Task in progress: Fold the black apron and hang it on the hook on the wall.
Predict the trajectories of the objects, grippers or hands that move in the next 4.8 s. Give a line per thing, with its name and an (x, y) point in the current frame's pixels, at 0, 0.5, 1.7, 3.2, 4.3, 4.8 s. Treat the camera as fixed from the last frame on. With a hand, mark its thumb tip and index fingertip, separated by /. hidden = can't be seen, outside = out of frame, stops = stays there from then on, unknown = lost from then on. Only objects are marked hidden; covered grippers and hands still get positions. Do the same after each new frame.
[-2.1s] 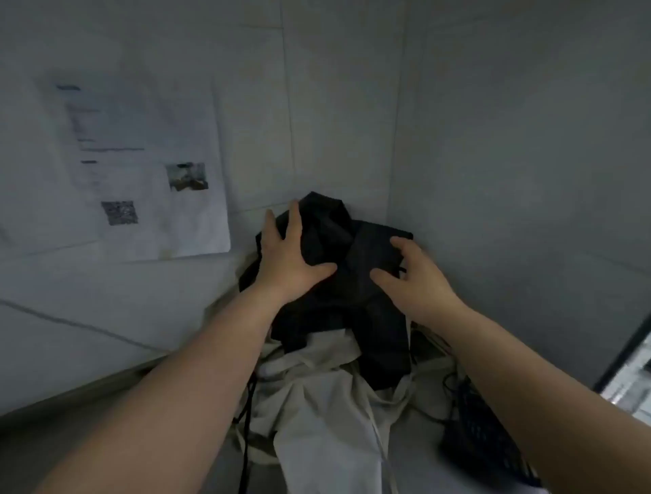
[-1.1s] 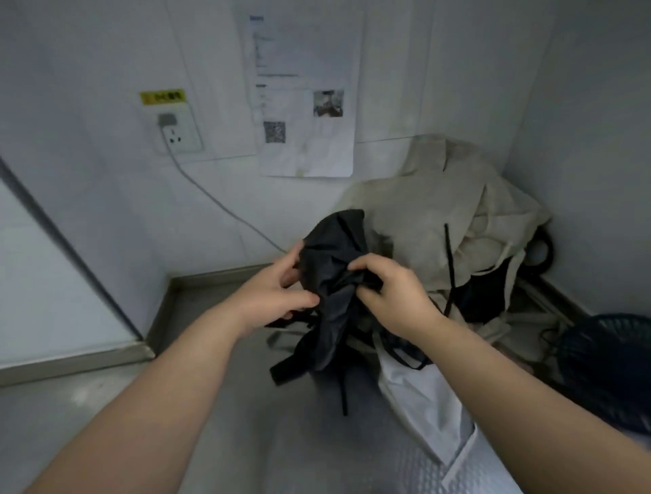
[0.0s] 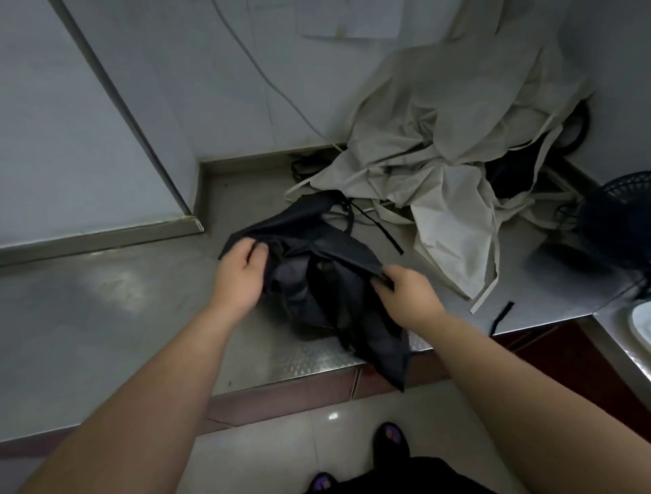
black apron: (320, 275) (332, 240) (308, 286) outside outside outside
left hand: (259, 240)/(264, 252) (273, 189)/(244, 160) (171, 219)/(176, 217) (46, 290)/(68, 266) (53, 406)/(67, 410) outside
right hand: (375, 273)/(379, 280) (408, 183)/(440, 148) (242, 285)/(216, 244) (370, 206)/(367, 191) (352, 368)/(360, 361) (258, 314)/(310, 346)

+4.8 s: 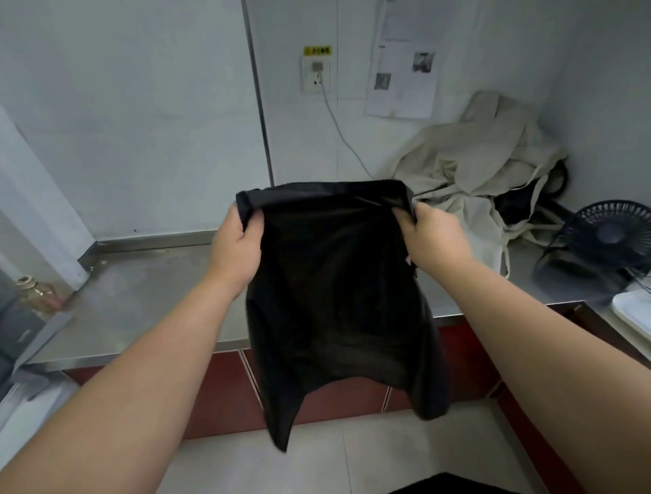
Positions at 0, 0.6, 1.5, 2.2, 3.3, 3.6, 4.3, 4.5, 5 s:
black apron: (336, 290) (354, 265) (375, 258) (364, 237) (370, 255) (368, 256) (365, 252) (366, 248) (367, 247)
left hand: (260, 208)/(267, 201) (291, 184)/(278, 190) (342, 214)/(339, 211) (306, 171)/(305, 174) (308, 255)/(308, 252) (303, 223)/(305, 217) (304, 234)/(305, 231) (310, 222)/(313, 220) (307, 213)/(314, 214)
right hand: (395, 204)/(411, 228) (397, 183)/(406, 185) (425, 166)/(414, 158) (383, 163)/(379, 158) (351, 273)/(350, 253) (345, 260)/(344, 244) (341, 236)/(340, 221) (343, 235)/(339, 224) (347, 238)/(339, 235)

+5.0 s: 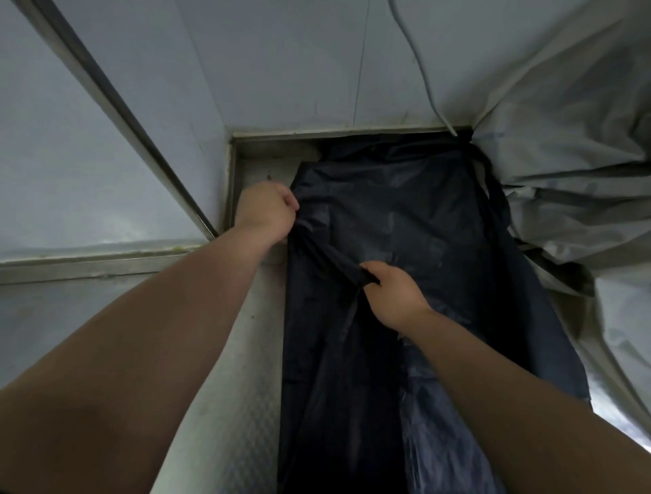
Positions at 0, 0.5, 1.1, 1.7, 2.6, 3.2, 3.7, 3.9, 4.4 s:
black apron: (412, 311) (416, 310) (412, 317) (418, 353) (419, 377) (409, 360) (406, 389) (416, 396) (409, 427)
left hand: (284, 205)/(299, 209) (303, 235)/(304, 211) (332, 261)/(322, 221) (402, 313)/(403, 300) (432, 344)/(433, 329) (458, 373)/(422, 361) (438, 446)/(408, 381) (422, 432)/(414, 412) outside/(446, 491)
right hand: (369, 281)/(351, 264) (361, 273)/(356, 233) (411, 261)/(406, 273) (503, 300)/(497, 276) (447, 396)/(428, 339) (505, 427)/(486, 379) outside/(466, 394) outside/(485, 456) outside

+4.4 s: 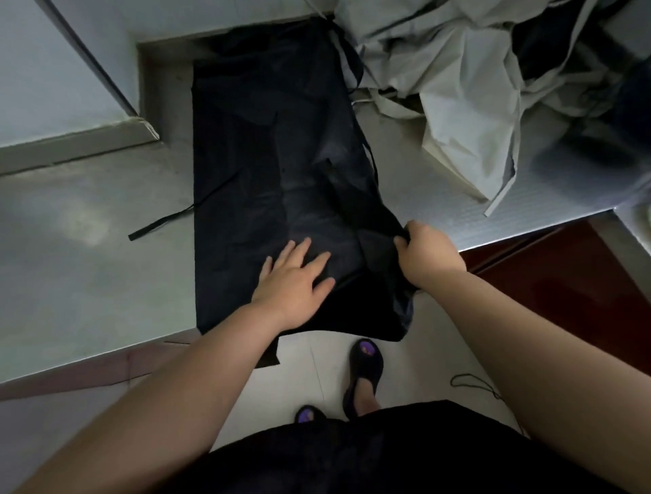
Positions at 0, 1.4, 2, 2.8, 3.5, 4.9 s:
black apron: (285, 194) (293, 171) (293, 165) (284, 153) (283, 159) (282, 160)
left hand: (332, 275)/(328, 246) (354, 190)/(334, 132) (297, 145)/(291, 140) (296, 116)/(302, 131) (273, 136)/(270, 129) (206, 132)/(192, 112)
right hand: (397, 233)/(405, 243) (380, 141)/(389, 133) (319, 120)/(335, 125) (291, 135)/(297, 140) (296, 119)/(296, 118) (338, 117)/(351, 112)

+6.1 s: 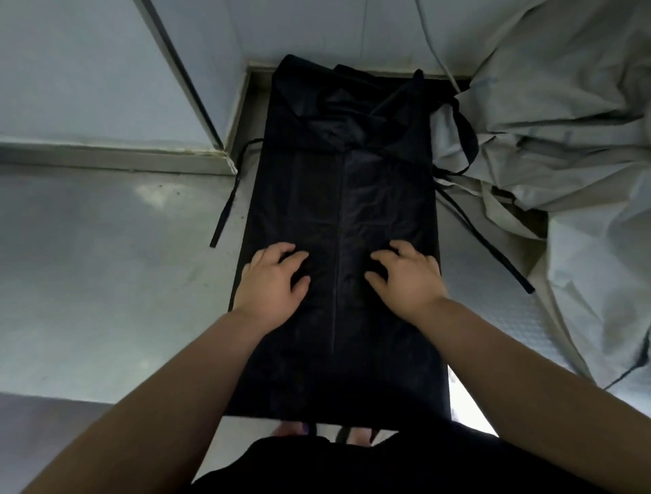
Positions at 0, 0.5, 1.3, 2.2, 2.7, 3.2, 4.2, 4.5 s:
black apron: (344, 250) (334, 263) (335, 274) (330, 279) (330, 275) (334, 243) (337, 241) (340, 241)
left hand: (308, 273)/(305, 246) (306, 402)/(309, 344) (290, 411)/(298, 398) (283, 416)/(293, 406) (284, 407)/(305, 370) (291, 341)/(293, 338) (329, 360)/(307, 335) (330, 359)/(302, 331)
right hand: (365, 269)/(370, 247) (347, 381)/(357, 343) (338, 418)/(341, 383) (324, 412)/(324, 391) (334, 415)/(332, 382) (343, 354)/(351, 345) (399, 377)/(407, 345) (420, 355)/(435, 345)

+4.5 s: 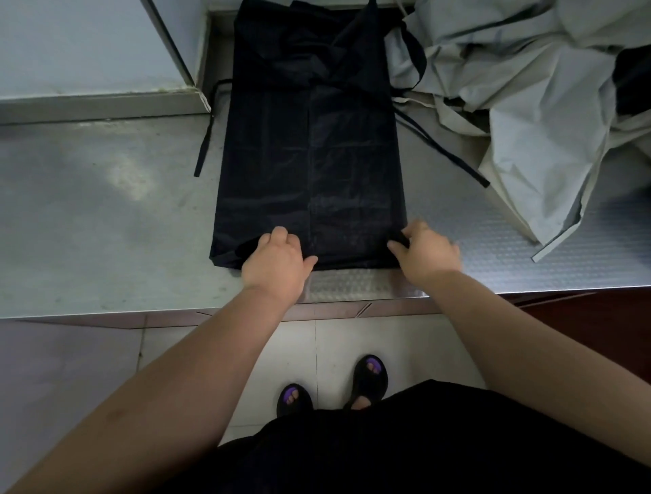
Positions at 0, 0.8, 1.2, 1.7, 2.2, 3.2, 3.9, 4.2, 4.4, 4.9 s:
black apron: (310, 143) (306, 142) (301, 143) (304, 141) (305, 127) (307, 124) (310, 126) (302, 139) (298, 142) (293, 139)
left hand: (314, 249)/(288, 234) (254, 254)/(233, 202) (216, 241)/(209, 254) (286, 283)/(283, 238) (249, 232)/(258, 223) (264, 242)/(253, 205) (236, 224)/(250, 214) (231, 225)/(229, 224) (219, 227)/(211, 229) (243, 255)/(231, 230)
right hand: (392, 238)/(405, 233) (306, 251)/(305, 234) (307, 252)/(308, 235) (320, 258)/(318, 233) (367, 230)/(356, 218) (361, 229)/(369, 201) (372, 226)/(380, 229) (383, 236)/(389, 224) (385, 224)/(400, 218) (349, 253)/(363, 222)

